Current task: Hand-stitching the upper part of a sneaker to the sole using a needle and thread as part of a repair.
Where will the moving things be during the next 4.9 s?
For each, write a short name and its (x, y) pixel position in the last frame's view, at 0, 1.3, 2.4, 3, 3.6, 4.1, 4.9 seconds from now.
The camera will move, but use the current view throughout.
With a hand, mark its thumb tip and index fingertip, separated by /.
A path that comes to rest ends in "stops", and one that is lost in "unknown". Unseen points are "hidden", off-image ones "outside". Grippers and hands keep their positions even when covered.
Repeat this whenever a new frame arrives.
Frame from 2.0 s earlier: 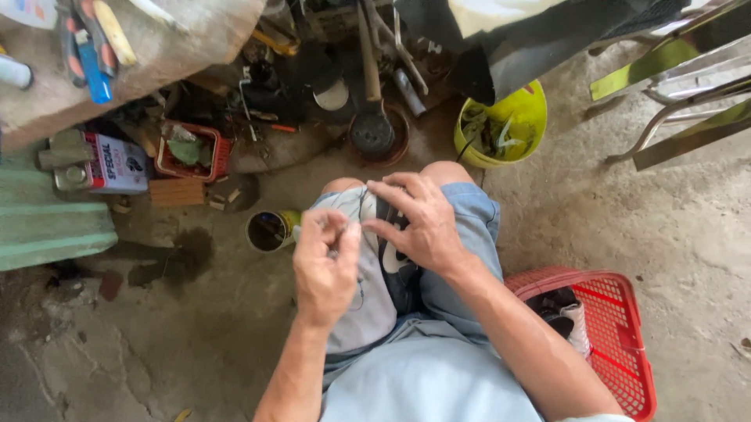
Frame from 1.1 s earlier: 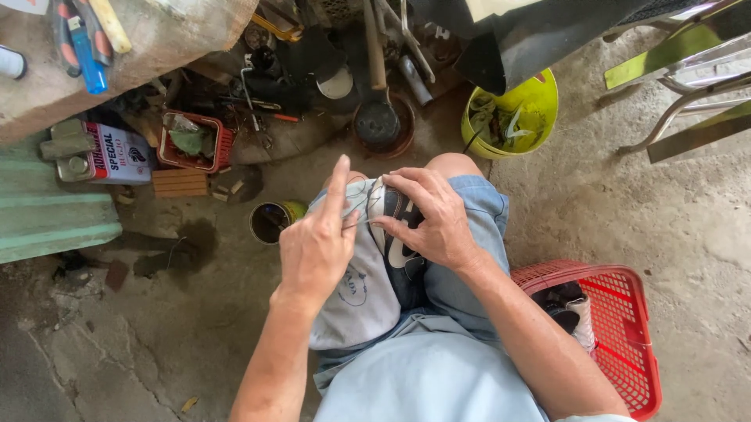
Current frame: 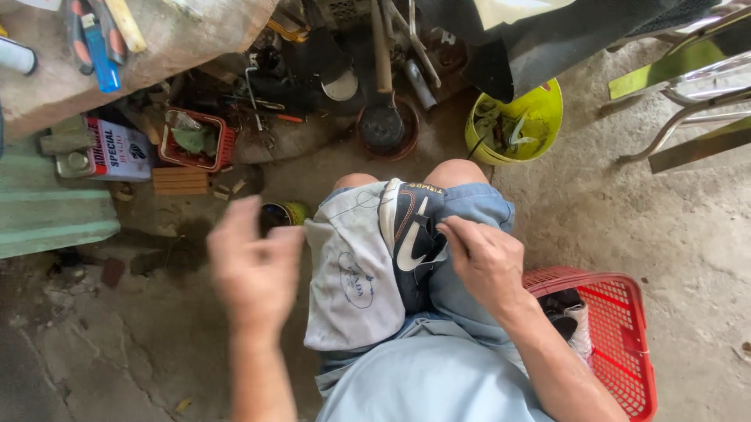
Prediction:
black sneaker with white swoosh: (411, 240) (417, 240) (402, 261) (403, 257) (408, 244) (412, 241) (416, 243)
wooden-handled stitching awl: hidden (383, 231) (284, 284) (352, 244) (365, 223) (354, 221) (360, 208)
thin dark thread: (350, 207) (388, 210) hidden (380, 204) (380, 204) (380, 204) hidden
left hand: (291, 232)/(254, 204) (406, 214)/(391, 205) (296, 286)/(254, 251) (346, 265)/(354, 239) (343, 252)/(364, 221) (348, 234)/(383, 209) (361, 218)/(388, 205)
right hand: (441, 228)/(443, 223) (436, 238)/(455, 257) (381, 228)/(399, 207) (386, 228)/(391, 221) (393, 224)/(394, 223) (396, 224)/(396, 223) (399, 221)/(400, 215)

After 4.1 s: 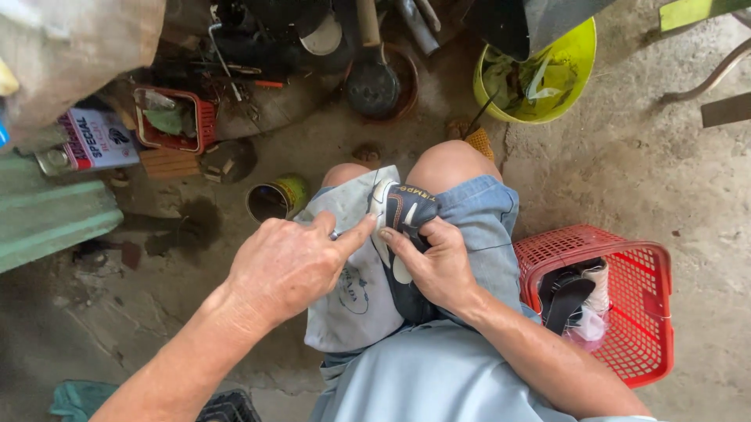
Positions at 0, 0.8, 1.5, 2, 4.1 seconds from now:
black sneaker with white swoosh: (406, 251) (410, 257) (407, 277) (534, 321) (386, 253)
wooden-handled stitching awl: (338, 236) (342, 224) (327, 249) (465, 276) hidden
white printed cloth: (352, 275) (352, 275) (342, 275) (325, 277) (356, 265)
left hand: (332, 251)/(370, 217) (344, 235)/(375, 215) (399, 344)/(371, 303) (401, 327)/(393, 327) (344, 260)/(344, 236)
right hand: (387, 233)/(388, 230) (389, 235)/(391, 223) (397, 252)/(438, 262) (551, 307)/(588, 336) (398, 235)/(381, 226)

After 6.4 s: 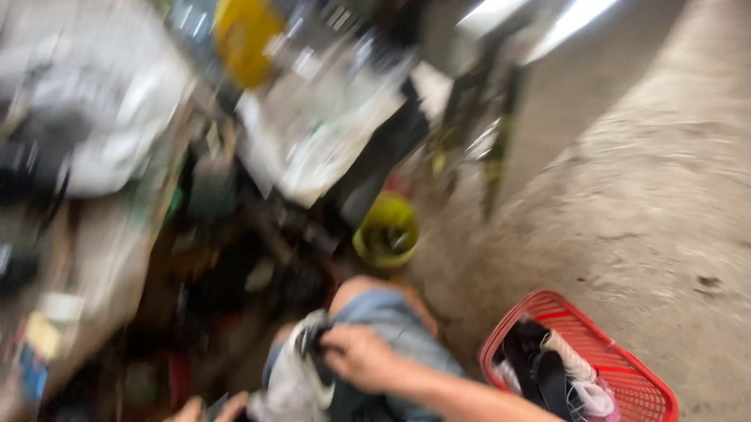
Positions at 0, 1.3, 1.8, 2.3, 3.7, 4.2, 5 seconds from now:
black sneaker with white swoosh: (334, 381) (344, 379) (347, 385) (346, 384) (342, 380) (350, 381) (369, 371)
wooden-handled stitching awl: hidden (259, 380) (263, 384) (251, 412) (280, 359) (271, 378) (299, 377)
thin dark thread: hidden (276, 352) (277, 360) (278, 369) (298, 351) (298, 362) (316, 363)
left hand: (237, 388)/(242, 391) (274, 370)/(268, 362) (283, 361)/(284, 388) (270, 386)/(269, 414) (284, 351)/(289, 322) (289, 362)/(291, 354) (307, 357)/(298, 338)
right hand: (330, 356)/(324, 354) (305, 369)/(294, 321) (310, 368)/(291, 332) (297, 372)/(289, 331) (316, 379)/(336, 366) (334, 385)/(347, 375) (370, 380)/(371, 366)

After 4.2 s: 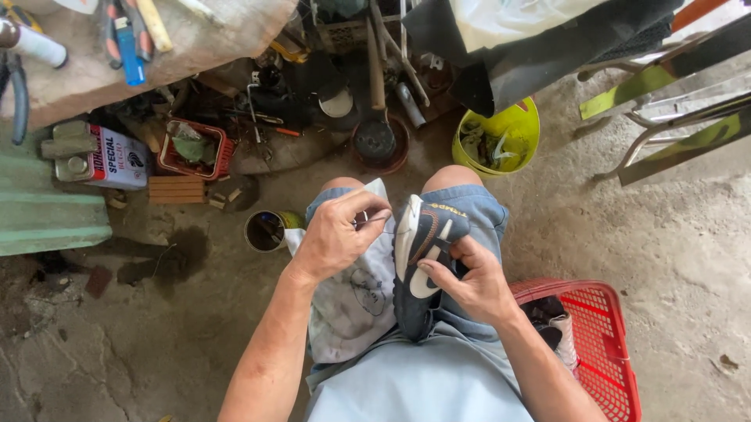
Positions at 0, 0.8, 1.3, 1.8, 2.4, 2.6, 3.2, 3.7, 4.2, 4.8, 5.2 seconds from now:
black sneaker with white swoosh: (422, 264) (444, 267) (443, 266) (462, 251) (473, 258) (432, 244) (411, 262) (418, 265) (418, 249) (412, 257) (410, 254)
wooden-handled stitching awl: (364, 219) (396, 236) (376, 232) (369, 240) (329, 234) (313, 232) (121, 365) (133, 331) hidden hidden hidden
thin dark thread: (397, 220) (423, 234) (409, 228) (413, 231) (376, 217) (361, 212) (297, 246) (324, 231) (364, 197) (402, 219) (414, 231)
left hand: (387, 215)/(394, 209) (412, 222)/(419, 199) (396, 218)/(404, 213) (387, 225)/(378, 244) (393, 235)/(408, 236) (338, 230)/(345, 227) outside/(39, 381) (110, 300)/(111, 326) (265, 230)/(258, 214) (388, 232)/(388, 229) (384, 228)/(387, 226)
right hand: (420, 262)/(436, 261) (447, 276)/(453, 265) (443, 272)/(450, 264) (462, 258)/(481, 267) (472, 258)/(484, 242) (426, 226)/(432, 223) (425, 219)/(428, 213) (452, 227)/(472, 240) (601, 239)/(575, 263) (436, 238)/(417, 223) (449, 261)/(436, 249)

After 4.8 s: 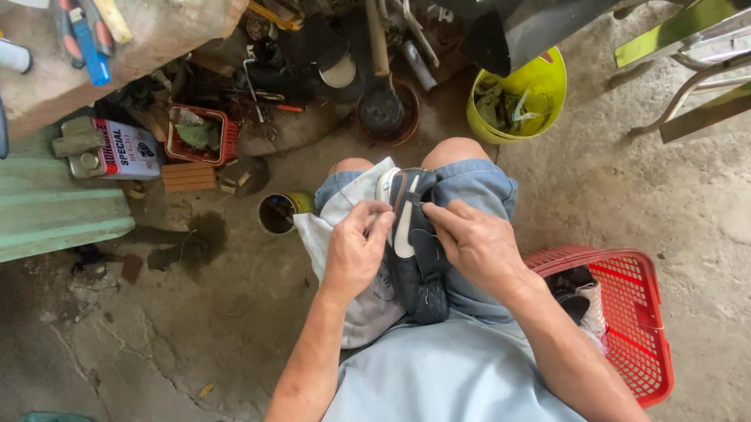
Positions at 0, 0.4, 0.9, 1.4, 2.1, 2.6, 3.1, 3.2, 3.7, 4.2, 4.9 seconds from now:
black sneaker with white swoosh: (415, 244) (415, 240) (411, 248) (403, 257) (409, 245) (406, 235) (407, 231) (407, 229) (411, 232) (413, 260) (413, 264)
wooden-handled stitching awl: hidden hidden hidden (337, 240) (353, 234) (358, 215) (349, 206) (354, 204) (363, 203) hidden hidden
thin dark thread: (405, 202) (418, 213) (354, 187) (363, 199) (363, 199) (363, 199) (366, 195) (366, 195) (368, 192) hidden hidden
left hand: (390, 217)/(391, 213) (387, 212)/(389, 209) (383, 213)/(386, 210) (354, 229)/(361, 225) (352, 244)/(361, 224) (350, 232)/(366, 214) (353, 209)/(379, 195) (359, 205)/(382, 194) (346, 211)/(354, 211) (366, 221)/(361, 224) (372, 215)/(364, 221)
right hand: (442, 220)/(420, 205) (457, 245)/(443, 232) (481, 245)/(473, 218) (382, 230)/(405, 222) (378, 208)/(396, 212) (384, 205)/(400, 214) (392, 209)/(405, 221) (392, 207)/(404, 219) (410, 202)/(411, 190) (487, 210)/(481, 196) (422, 218)/(415, 202)

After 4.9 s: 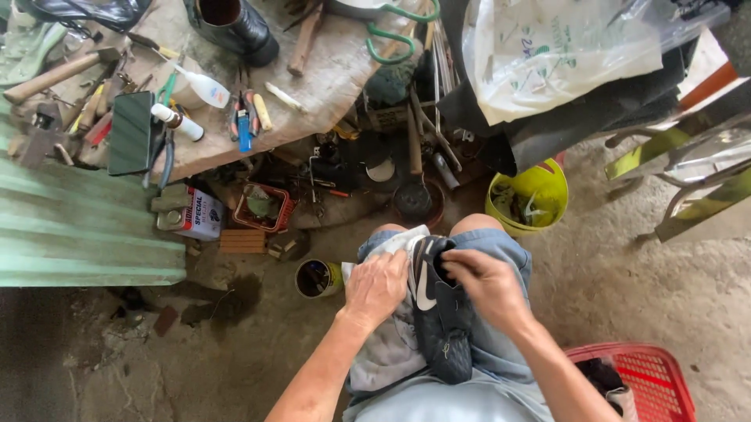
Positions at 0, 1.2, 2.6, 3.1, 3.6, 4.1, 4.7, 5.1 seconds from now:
wooden-handled stitching awl: hidden hidden hidden (375, 287) (392, 274) (399, 273) (390, 296) hidden
left hand: (406, 264)/(399, 270) (418, 262)/(409, 262) (431, 276)/(395, 253) (408, 280)/(399, 294) (403, 268)/(403, 262) (406, 266)/(406, 262) (403, 283)/(386, 310) (386, 284)/(369, 310)
right hand: (448, 268)/(443, 255) (458, 273)/(447, 260) (501, 275)/(491, 262) (426, 264)/(440, 224) (417, 264)/(428, 230) (419, 264)/(429, 232) (416, 265)/(425, 235) (426, 264)/(457, 218)

